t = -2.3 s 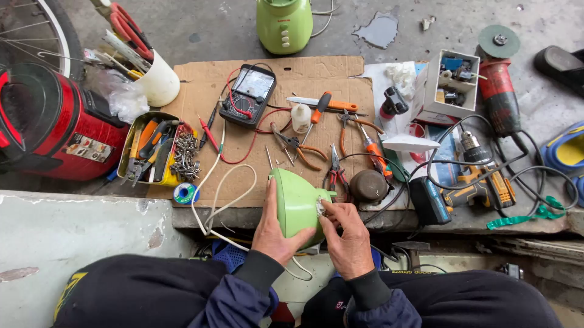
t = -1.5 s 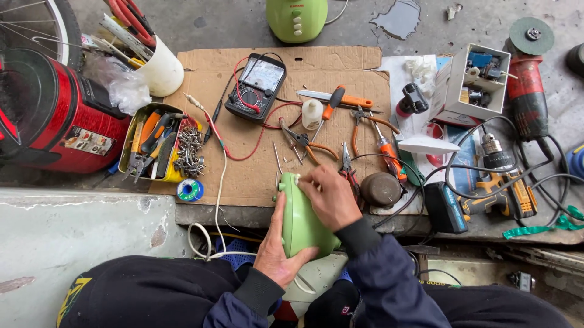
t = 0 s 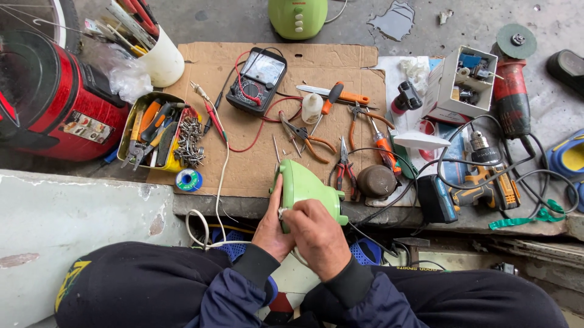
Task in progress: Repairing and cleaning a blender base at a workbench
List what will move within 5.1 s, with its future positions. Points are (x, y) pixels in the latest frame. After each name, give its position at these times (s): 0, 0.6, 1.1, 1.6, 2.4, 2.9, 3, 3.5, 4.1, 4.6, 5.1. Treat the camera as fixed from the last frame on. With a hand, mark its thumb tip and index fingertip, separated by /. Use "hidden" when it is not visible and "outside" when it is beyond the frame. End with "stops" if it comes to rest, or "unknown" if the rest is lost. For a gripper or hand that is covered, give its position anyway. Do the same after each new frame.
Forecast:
green blender base with white cord: (307, 194) (308, 193) (303, 199) (291, 189) (273, 177) (262, 182) (260, 179) (259, 173) (264, 176) stops
small whitish cleaning wad: (282, 213) (284, 226) (329, 187) (337, 174) (306, 163) (282, 160) (276, 157) (278, 161) (281, 166) (279, 148) (276, 152)
left hand: (302, 227)/(279, 176) (306, 234)/(281, 192) (307, 239)/(281, 193) (285, 214)/(265, 193) (231, 164)/(230, 175) (269, 178)/(230, 155) (268, 172)/(232, 152) (269, 173)/(240, 150) stops
right hand: (290, 217)/(286, 214) (290, 232)/(288, 226) (333, 192)/(331, 191) (342, 170)/(342, 171) (309, 168)/(309, 165) (282, 160)/(286, 152) (276, 160)/(280, 156) (279, 152)/(279, 149) (286, 165)/(285, 162) (282, 147)/(284, 145) (280, 156)/(280, 151)

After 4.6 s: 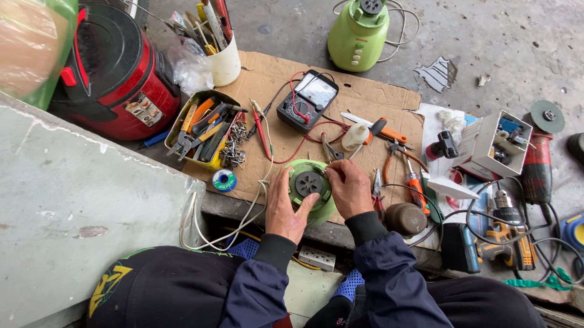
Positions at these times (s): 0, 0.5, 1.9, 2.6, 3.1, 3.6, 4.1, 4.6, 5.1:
small whitish cleaning wad: (324, 170) (321, 174) hidden (339, 187) (335, 185) (330, 184) (326, 183) (321, 173) (323, 171)
right hand: (327, 170)/(329, 168) (323, 178)/(325, 173) (317, 162)/(313, 164) (341, 189)/(344, 180) (325, 197)/(326, 192) (327, 180)/(329, 175) (329, 183)/(329, 177) (327, 174)/(324, 170) (325, 175)/(325, 169)

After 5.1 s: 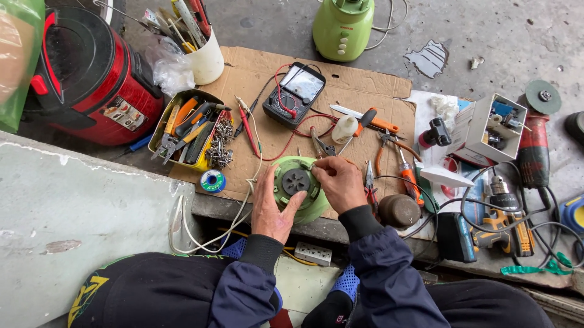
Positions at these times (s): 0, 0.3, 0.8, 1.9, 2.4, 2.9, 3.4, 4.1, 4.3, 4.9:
small whitish cleaning wad: (312, 167) (313, 167) (309, 169) hidden (316, 187) (305, 205) (307, 204) (330, 202) (308, 206) (308, 201)
left hand: (304, 190)/(276, 162) (304, 189)/(277, 162) (304, 189)/(276, 162) (303, 189)/(275, 162) (304, 191)/(276, 162) (282, 181)/(275, 163) (280, 185)/(276, 163) (283, 189)/(276, 168) (286, 203)/(276, 170) (287, 220)/(308, 163)
right hand: (314, 171)/(315, 165) (316, 171)/(316, 164) (312, 171)/(314, 166) (314, 172)/(314, 166) (321, 191)/(318, 186) (308, 209)/(309, 205) (310, 207)/(311, 206) (332, 205)/(334, 203) (312, 210)/(313, 208) (311, 208)/(311, 202)

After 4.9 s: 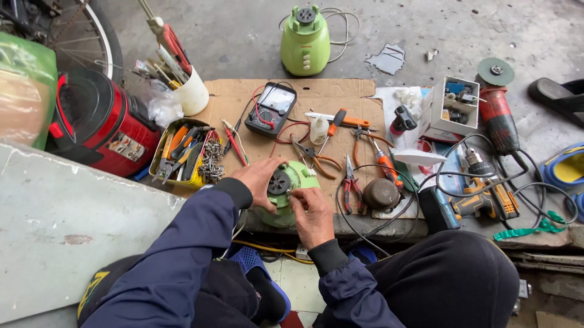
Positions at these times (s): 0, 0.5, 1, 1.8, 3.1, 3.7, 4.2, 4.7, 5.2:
green blender base with white cord: (286, 191) (291, 182) (288, 180) (286, 180) (286, 180) (287, 181) stops
small whitish cleaning wad: (289, 192) (298, 180) (300, 172) (301, 170) stops
left hand: (276, 214)/(288, 161) (303, 194)/(275, 155) (296, 196)/(274, 154) stops
right hand: (293, 198)/(292, 193) (301, 181)/(299, 178) (301, 175)/(303, 172) (301, 172)/(308, 157) (306, 176)/(296, 155) (298, 172)/(296, 167) (301, 173)/(294, 165) stops

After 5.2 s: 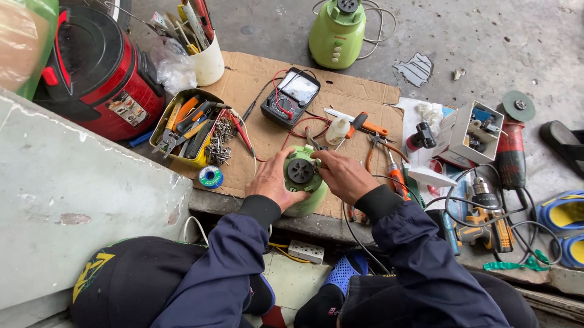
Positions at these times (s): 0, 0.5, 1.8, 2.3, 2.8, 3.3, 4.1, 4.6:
green blender base with white cord: (301, 180) (300, 179) (301, 176) (301, 174) (301, 174) (301, 176) (303, 168) (302, 173)
small whitish cleaning wad: (317, 164) hidden hidden (318, 171) hidden hidden (332, 177) (324, 176)
left hand: (308, 196)/(294, 148) (309, 198)/(293, 149) (308, 193)/(293, 148) (307, 193)/(293, 150) (306, 191)/(292, 145) (302, 197)/(304, 144) (306, 198)/(281, 140) (325, 204)/(286, 159)
right hand: (321, 170)/(314, 159) (314, 169)/(317, 164) (334, 156)/(334, 153) (319, 174)/(320, 170) (317, 178)/(315, 178) (315, 179)/(318, 177) (333, 178)/(337, 176) (326, 178)/(329, 177)

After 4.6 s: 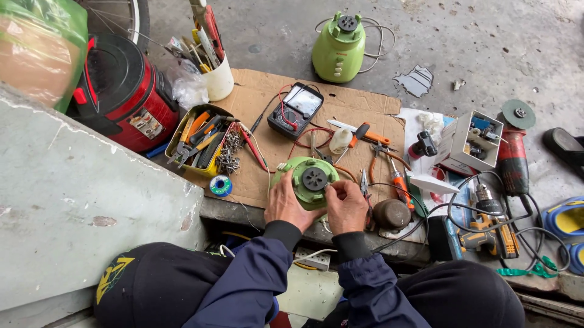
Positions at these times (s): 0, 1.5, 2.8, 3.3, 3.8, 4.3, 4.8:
right hand: (330, 188)/(333, 187) (326, 189)/(330, 189) (331, 187)/(333, 187) (327, 187)/(330, 186) (335, 189)/(333, 167) (331, 184)/(331, 178) (334, 186)/(331, 180)

